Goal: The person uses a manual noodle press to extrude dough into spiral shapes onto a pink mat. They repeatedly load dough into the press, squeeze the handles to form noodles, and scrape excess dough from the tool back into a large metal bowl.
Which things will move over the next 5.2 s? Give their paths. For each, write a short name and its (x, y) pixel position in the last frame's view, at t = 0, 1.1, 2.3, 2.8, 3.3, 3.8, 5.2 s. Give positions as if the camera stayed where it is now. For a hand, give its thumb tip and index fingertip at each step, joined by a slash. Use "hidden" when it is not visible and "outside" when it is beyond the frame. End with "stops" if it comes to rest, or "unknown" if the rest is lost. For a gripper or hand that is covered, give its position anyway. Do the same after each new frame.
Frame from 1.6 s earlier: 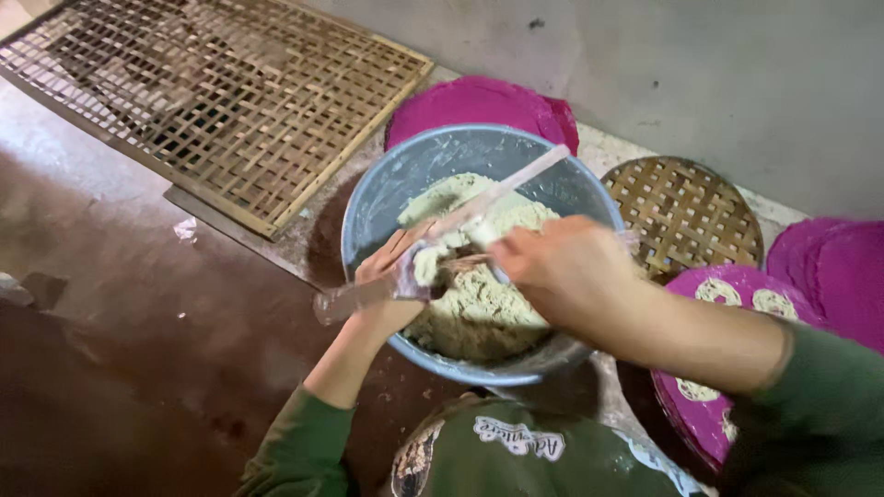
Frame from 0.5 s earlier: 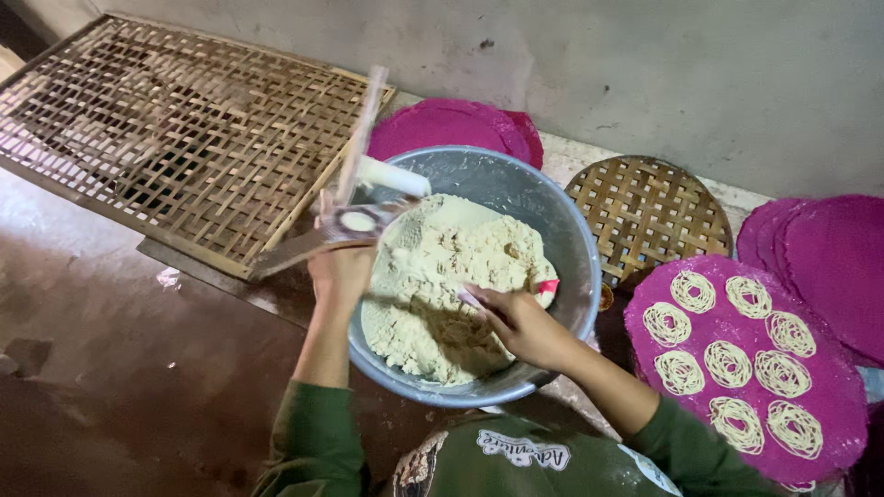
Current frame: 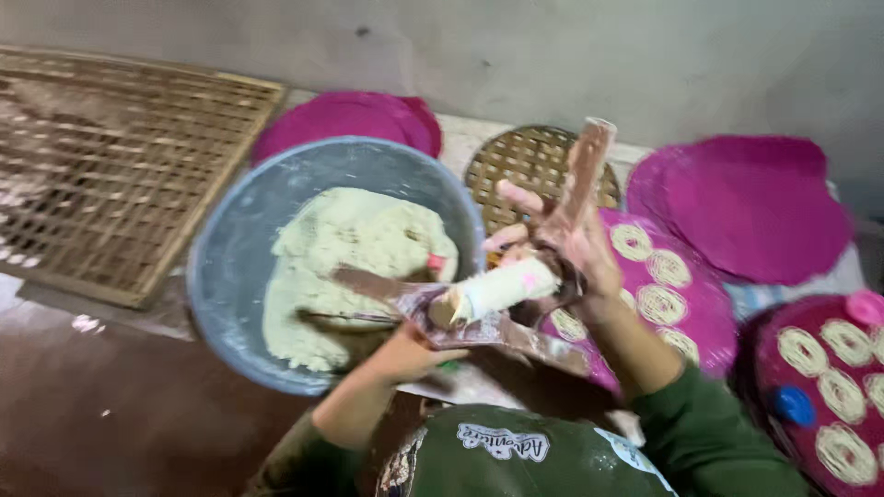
wooden noodle press: (500, 293) (830, 404) (659, 392) (658, 376) (657, 366) (661, 358) (742, 276)
pink-lined tray of noodle spirals: (656, 297) (611, 319) (626, 316) (626, 316) (626, 316) (626, 316) (584, 336)
left hand: (471, 347)/(470, 291) (555, 382)/(516, 341) (568, 292)/(584, 298) (566, 279)/(582, 290) (570, 274)/(589, 281) (585, 346)/(582, 350) (473, 322)/(475, 301)
right hand: (580, 236)/(567, 150) (788, 476)/(771, 412) (718, 422)/(699, 476) (710, 405)/(707, 457) (711, 400)/(704, 434) (715, 399)/(694, 416) (683, 382)/(687, 363)

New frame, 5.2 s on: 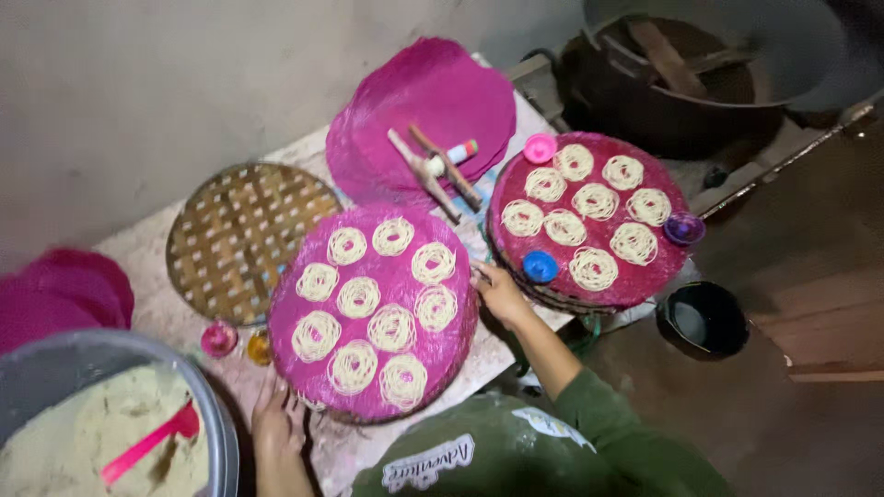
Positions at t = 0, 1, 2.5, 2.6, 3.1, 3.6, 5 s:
pink-lined tray of noodle spirals: (373, 312) (601, 215) stops
small yellow cup: (260, 347) (260, 347) (211, 352) (236, 342) (583, 275) (583, 206) (703, 245)
small pink cup: (218, 338) (218, 338) hidden hidden (557, 289) (554, 270) (554, 270)
small purple cup: hidden hidden hidden (245, 361) (563, 275) (561, 207) (558, 164)
blue square plastic container: hidden (368, 307) (368, 307) (368, 307) (380, 335) (377, 329) (378, 337)
left hand: (282, 383)/(275, 362) (499, 204)/(500, 186) (304, 419)/(295, 400) (310, 420)/(308, 401) (374, 383)/(378, 365) (398, 367)/(402, 348) (398, 356)/(402, 339)
right hand: (468, 279)/(462, 261) (691, 239)/(703, 221) (220, 373)/(201, 333) (241, 371)/(223, 320) (563, 300)/(585, 256) (564, 227)/(592, 185) (659, 245)/(719, 212)

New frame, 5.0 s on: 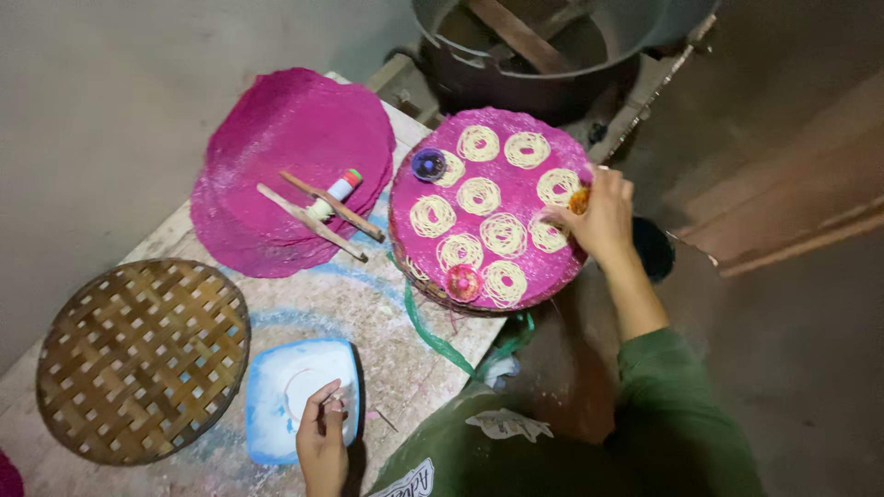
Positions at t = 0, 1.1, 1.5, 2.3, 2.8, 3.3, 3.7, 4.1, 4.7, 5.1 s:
wooden noodle press: (322, 210) (322, 210) (322, 210) (322, 210) (322, 210) (322, 210) (322, 210) (322, 210) (317, 211) (233, 476)
round woven bamboo tray: (144, 360) (144, 360) (144, 360) (144, 360) (144, 360) (115, 338) (112, 359) (198, 386) (290, 389) (294, 459)
small purple cup: (430, 164) (437, 124) (435, 127) (435, 120) (429, 122) (423, 126) stops
blue square plastic container: (303, 400) (299, 388) (299, 388) (296, 383) (295, 377) (286, 381) stops
left hand: (338, 404)/(338, 385) (311, 411)/(308, 392) (316, 409)/(313, 390) (309, 420)/(303, 397) (303, 416)/(296, 395) (264, 454)/(252, 441) (229, 479)/(218, 469) (249, 452)/(243, 447) (272, 487)/outside (254, 445)/(163, 463)
right hand: (544, 214)/(583, 169) (438, 137)/(432, 97) (449, 162)/(424, 153) (437, 119)/(435, 109) (382, 138)/(375, 121) (184, 299)/(208, 281) (160, 322)/(172, 313) (285, 288)/(295, 267) (319, 248)/(337, 187) (285, 410)/(228, 387)

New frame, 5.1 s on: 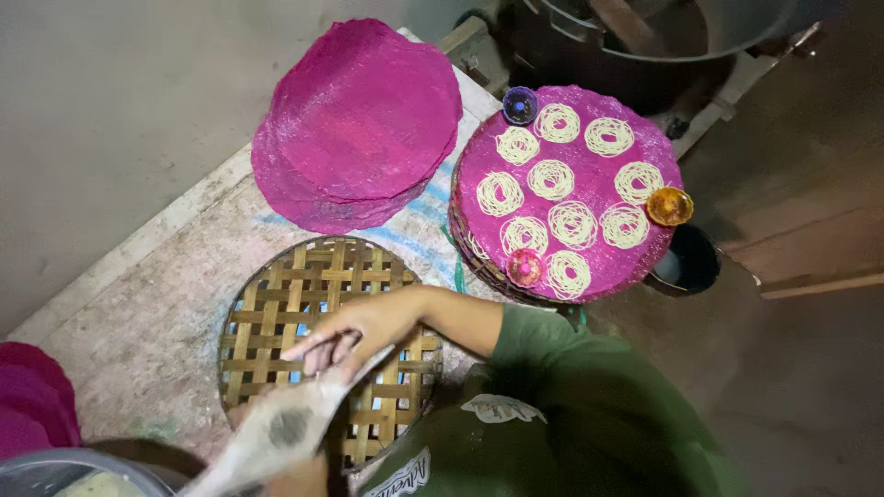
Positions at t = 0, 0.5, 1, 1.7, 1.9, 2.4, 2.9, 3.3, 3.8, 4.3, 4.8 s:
wooden noodle press: (283, 431) (300, 465) (317, 461) (318, 372) (325, 338) (319, 351) (307, 350) (309, 324) (311, 302) (314, 294) (326, 345)
round woven bamboo tray: (329, 345) (329, 345) (329, 345) (329, 345) (329, 345) (329, 345) (329, 345) (329, 345) (329, 345) (392, 378) (378, 398)
round pink mat: (365, 110) (364, 107) (287, 242) (283, 318) (283, 318) (283, 318) (283, 318) (283, 318) (283, 318) (290, 323) (214, 373)
left hand: (300, 402)/(216, 407) (323, 430)/(251, 428) (364, 455)/(300, 439) (356, 399)/(306, 359) (196, 411)/(202, 328) (170, 402)/(197, 395) (155, 400)/(191, 389) (158, 369)/(192, 351) (277, 365)/(278, 345) (282, 398)/(231, 390) (172, 409)/(198, 359)
right hand: (341, 374)/(285, 342) (375, 170)/(378, 172) (304, 332)/(287, 325) (380, 345)/(365, 349) (392, 323)/(416, 352) (357, 335)/(415, 337) (340, 337)/(395, 333) (341, 312)/(376, 309) (349, 296)/(379, 301) (349, 276)/(393, 286) (352, 308)/(393, 333)

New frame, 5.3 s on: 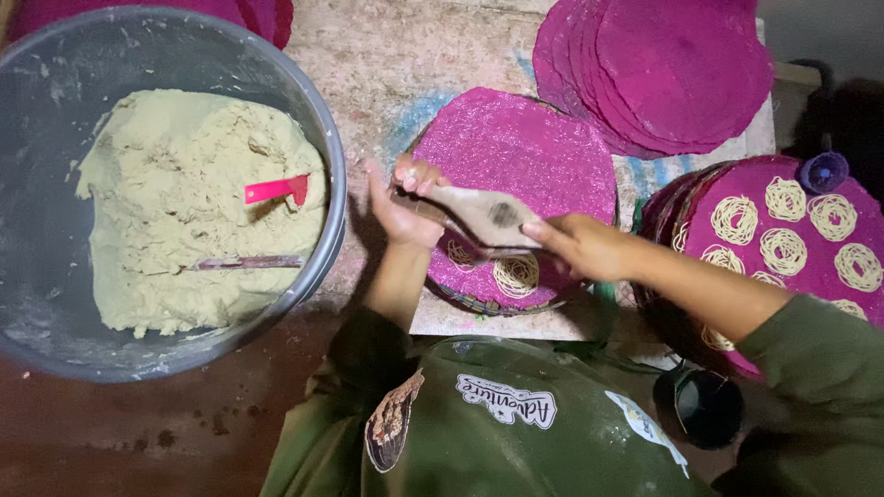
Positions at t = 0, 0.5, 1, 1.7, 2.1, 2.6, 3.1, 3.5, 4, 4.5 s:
wooden noodle press: (486, 218) (491, 202) (488, 183) (509, 213) (518, 223) (502, 220) (461, 215) (408, 210) (332, 208) (182, 308)
left hand: (362, 159)/(398, 178) (362, 149)/(401, 169) (411, 172)/(462, 186) (489, 276)/(489, 229) (505, 296)/(522, 288) (482, 296)/(497, 284) (453, 290)/(450, 284) (401, 290)/(377, 284) (304, 299)/(279, 300) (220, 321)/(219, 277)
right hand: (526, 224)/(542, 256) (533, 211)/(547, 231) (531, 202)/(544, 227) (524, 235)/(519, 297) (534, 235)/(536, 311) (519, 235)/(509, 301) (497, 228)/(502, 303) (454, 219)/(445, 294) (405, 219)/(381, 296) (259, 324)/(260, 249)

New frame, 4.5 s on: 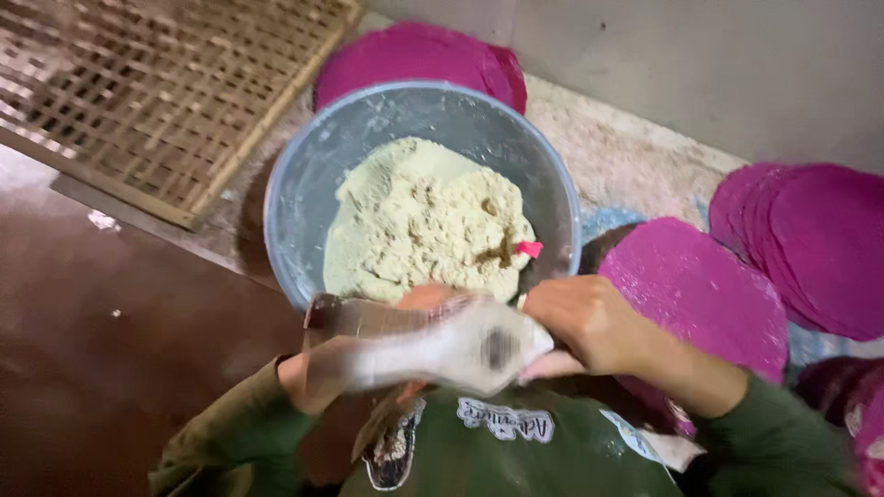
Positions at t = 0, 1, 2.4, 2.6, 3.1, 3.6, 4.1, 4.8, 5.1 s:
wooden noodle press: (456, 345) (396, 240) (297, 227) (290, 223) (285, 218) (350, 230) (324, 211) (316, 193) (384, 232)
dough-covered knife: hidden hidden (410, 252) (392, 207) (413, 214) (442, 223) (410, 214) (401, 248) (525, 220)
left hand: (485, 368)/(499, 331) (401, 288)/(401, 263) (331, 234)/(300, 205) (329, 234)/(292, 204) (320, 228)/(289, 204) (383, 248)/(360, 209) (358, 232)/(329, 193) (345, 215)/(314, 180) (398, 246)/(389, 209)
right hand: (525, 385)/(531, 318) (482, 225)/(468, 178) (449, 271)/(456, 263) (431, 215)/(433, 214) (415, 261)/(413, 261) (478, 225)/(469, 223) (481, 233)/(468, 210) (437, 270)/(412, 244) (449, 249)/(434, 238)

